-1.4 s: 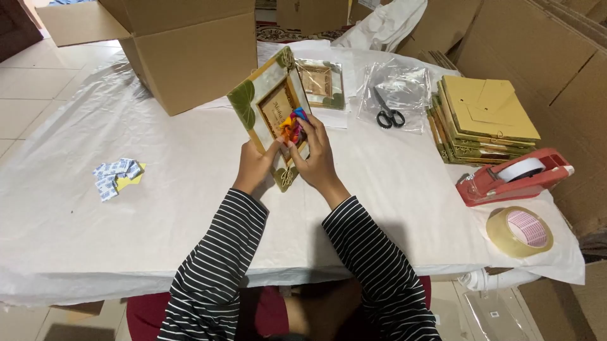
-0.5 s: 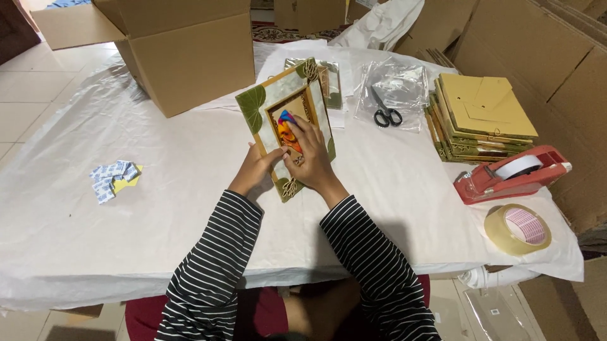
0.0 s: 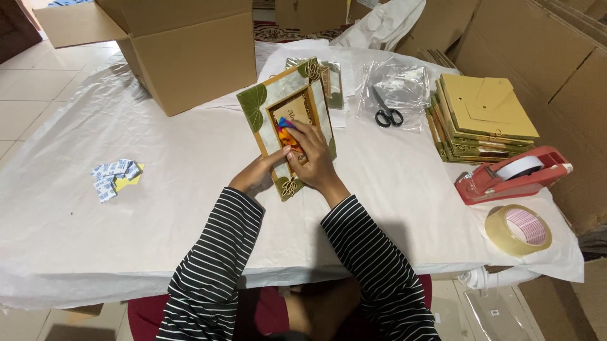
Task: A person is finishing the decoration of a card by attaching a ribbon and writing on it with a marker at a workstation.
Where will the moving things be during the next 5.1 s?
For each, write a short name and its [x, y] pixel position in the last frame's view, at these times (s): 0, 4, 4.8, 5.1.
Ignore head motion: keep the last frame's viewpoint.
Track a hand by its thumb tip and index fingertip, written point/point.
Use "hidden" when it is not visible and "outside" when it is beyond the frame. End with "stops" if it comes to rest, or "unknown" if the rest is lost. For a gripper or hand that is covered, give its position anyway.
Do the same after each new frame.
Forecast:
small multicolored cloth: [287, 136] [295, 146] [293, 141] [290, 139]
right hand: [285, 151]/[283, 128] [299, 142]/[301, 138] [288, 146]/[296, 135] [289, 145]/[290, 133]

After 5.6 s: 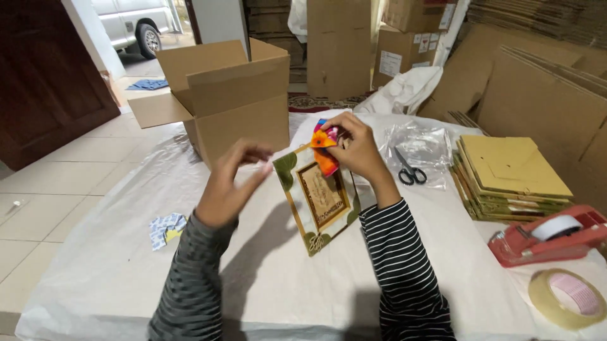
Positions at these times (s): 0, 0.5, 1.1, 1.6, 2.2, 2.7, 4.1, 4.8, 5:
small multicolored cloth: [324, 147] [308, 149] [309, 153] [303, 153] [301, 155] [327, 142] [323, 152] stops
left hand: [274, 169]/[271, 150] [301, 159]/[310, 148] [299, 169]/[305, 159] [297, 165]/[298, 155] stops
right hand: [324, 142]/[323, 129] [308, 152]/[306, 141] [315, 154]/[305, 145] [306, 155]/[299, 144] [306, 154]/[298, 146] [333, 142]/[331, 133] [333, 150]/[329, 148] stops

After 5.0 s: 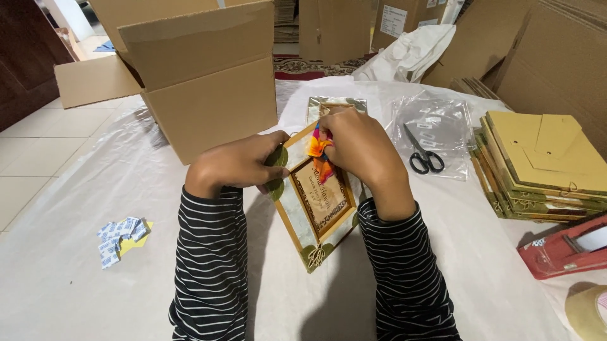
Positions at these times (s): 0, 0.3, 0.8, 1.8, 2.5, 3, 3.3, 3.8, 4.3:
small multicolored cloth: [321, 152] [320, 152] [308, 161] [309, 158] [314, 148] [293, 162] [317, 141] [305, 147] [288, 158]
right hand: [335, 148]/[327, 143] [335, 146]/[328, 142] [319, 155]/[308, 145] [317, 153]/[310, 145] [322, 147]/[313, 133] [301, 149]/[294, 132] [327, 132]/[323, 116] [318, 139]/[310, 128] [299, 146]/[289, 137]

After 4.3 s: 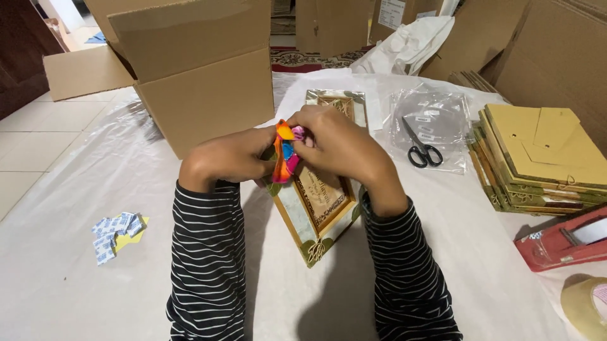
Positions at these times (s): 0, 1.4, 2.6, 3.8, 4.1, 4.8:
small multicolored cloth: [286, 151] [356, 100] [337, 116] [314, 136] [314, 138] [341, 124]
left hand: [279, 164]/[288, 148] [279, 165]/[288, 140] [291, 126]/[296, 111] [288, 137]/[294, 110] [282, 143]/[291, 109] [280, 145]/[289, 105]
right hand: [297, 138]/[287, 130] [374, 99]/[362, 75] [356, 114]/[340, 91] [316, 132]/[313, 117] [317, 131]/[310, 119] [350, 120]/[340, 109]

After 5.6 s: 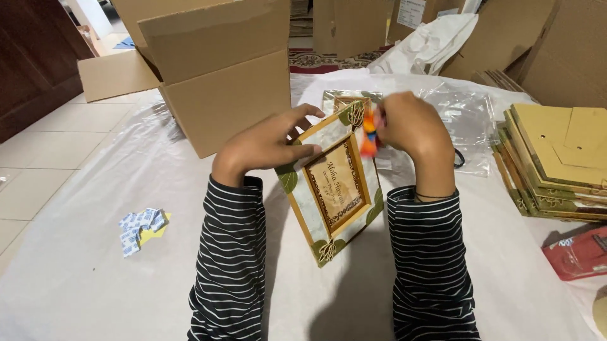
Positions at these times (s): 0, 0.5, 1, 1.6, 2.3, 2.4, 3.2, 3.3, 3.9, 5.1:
small multicolored cloth: [370, 131] [349, 111] [335, 122] [330, 130] [333, 128] [345, 119] [337, 127] [341, 124] [333, 126] [351, 119]
left hand: [315, 148]/[322, 118] [318, 147]/[326, 117] [318, 152]/[324, 111] [319, 146]/[326, 119] [320, 154]/[325, 125] [319, 154]/[326, 124] [321, 151]/[324, 124] [321, 151]/[325, 123] [325, 139]/[319, 134] [323, 152]/[321, 134]
right hand: [380, 128]/[381, 133] [350, 127]/[356, 119] [338, 126]/[327, 113] [335, 134]/[321, 118] [338, 136]/[324, 119] [352, 126]/[338, 109] [342, 135]/[329, 117] [347, 134]/[333, 116] [334, 137]/[321, 120] [354, 130]/[341, 114]

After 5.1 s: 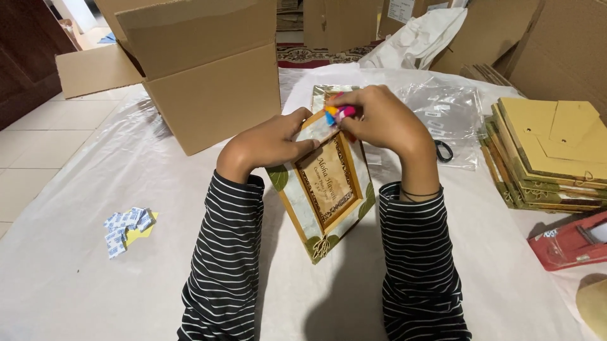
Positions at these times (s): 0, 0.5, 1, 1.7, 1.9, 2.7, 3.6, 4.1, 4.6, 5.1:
small multicolored cloth: [339, 114] [333, 116] [320, 123] [320, 122] [320, 121] [323, 118] [332, 113] [317, 124] [311, 124] [335, 112]
right hand: [342, 126]/[329, 109] [333, 128]/[321, 110] [320, 135]/[308, 118] [322, 132]/[307, 116] [320, 132]/[305, 117] [319, 126]/[307, 111] [338, 118]/[326, 107] [318, 129]/[306, 120] [312, 131]/[298, 123] [339, 115]/[328, 111]

